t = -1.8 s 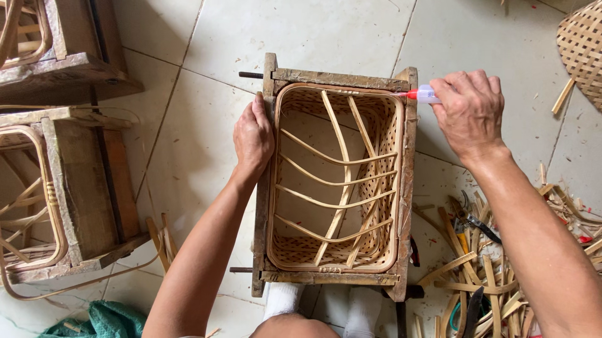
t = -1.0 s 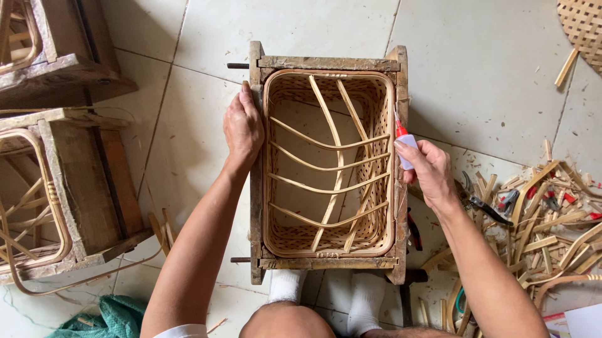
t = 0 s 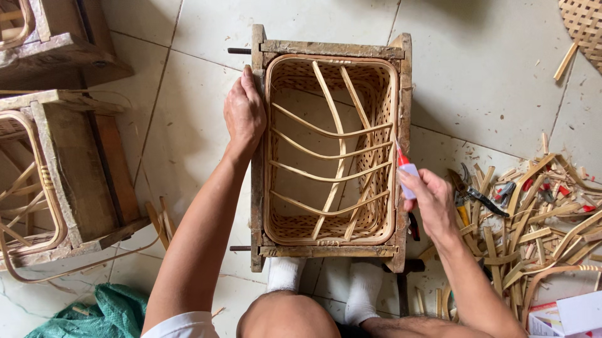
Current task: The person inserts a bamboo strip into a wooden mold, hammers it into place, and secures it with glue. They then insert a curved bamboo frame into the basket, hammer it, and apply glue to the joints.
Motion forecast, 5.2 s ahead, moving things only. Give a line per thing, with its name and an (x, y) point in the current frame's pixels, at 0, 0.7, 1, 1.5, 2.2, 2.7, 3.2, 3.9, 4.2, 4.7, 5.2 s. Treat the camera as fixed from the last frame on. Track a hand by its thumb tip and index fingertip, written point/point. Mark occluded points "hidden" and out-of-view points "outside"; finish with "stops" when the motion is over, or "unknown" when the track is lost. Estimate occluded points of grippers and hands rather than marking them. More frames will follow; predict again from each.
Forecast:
small glue bottle with red nozzle: (408, 178) (410, 222) (406, 231) (406, 255) (404, 268) (426, 269) (415, 253) (411, 254) (402, 254) (386, 252) (368, 250)
left hand: (245, 69)/(256, 87) (244, 71)/(255, 88) (246, 72)/(254, 84) (246, 73)/(254, 83) (249, 72)/(255, 82) (266, 187)/(257, 167) (290, 242)/(260, 206) (291, 242)/(260, 206) (291, 243)/(261, 207) (294, 244)/(261, 208) (297, 247)/(263, 209)
right hand: (405, 178)/(402, 184) (408, 221)/(403, 222) (404, 232)/(400, 234) (402, 252)/(399, 255) (402, 266)/(397, 270) (416, 281)/(425, 256) (421, 263)/(419, 241) (418, 266)/(415, 242) (410, 265)/(406, 242) (395, 265)/(389, 239) (378, 263)/(371, 238)

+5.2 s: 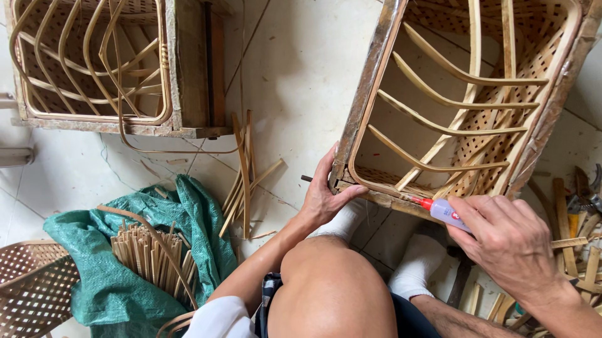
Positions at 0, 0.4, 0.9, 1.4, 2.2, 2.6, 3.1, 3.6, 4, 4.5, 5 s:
small glue bottle with red nozzle: (447, 213) (445, 212) (424, 207) (442, 160) (375, 118) (378, 101) (388, 66) (387, 56) (394, 32) outside outside
left hand: (364, 190)/(339, 143) (362, 188)/(339, 144) (347, 176)/(339, 145) (342, 173)/(339, 148) stops
right hand: (453, 230)/(456, 200) (449, 227)/(452, 198) (427, 225)/(430, 191) (457, 177)/(446, 142) (394, 112)/(368, 102) (393, 86)/(371, 79) (410, 56)/(385, 47) (403, 47)/(383, 38) (411, 18)/(388, 11) outside outside

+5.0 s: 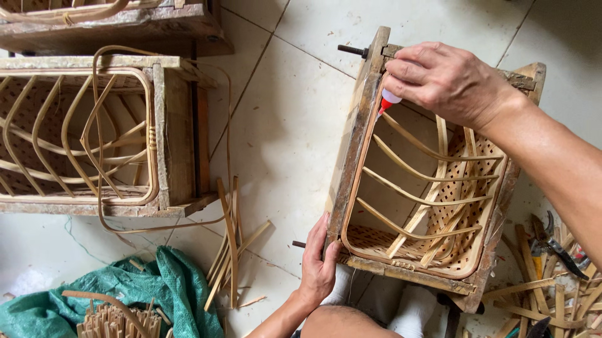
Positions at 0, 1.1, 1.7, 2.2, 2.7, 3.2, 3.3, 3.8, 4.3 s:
small glue bottle with red nozzle: (392, 94) (438, 88) (421, 71) (406, 75) (401, 70) (408, 42) (410, 36) (462, 48) (461, 74)
left hand: (336, 244)/(328, 217) (333, 176)/(335, 165) (330, 176)/(337, 164) (334, 178)/(340, 164) stops
right hand: (406, 79)/(390, 78) (443, 94)/(445, 75) (441, 57)/(424, 49) (420, 60)/(403, 59) (414, 53)/(400, 50) (417, 21)/(408, 22) (420, 15)/(412, 17) (468, 55)/(471, 38) (468, 77)/(477, 70)

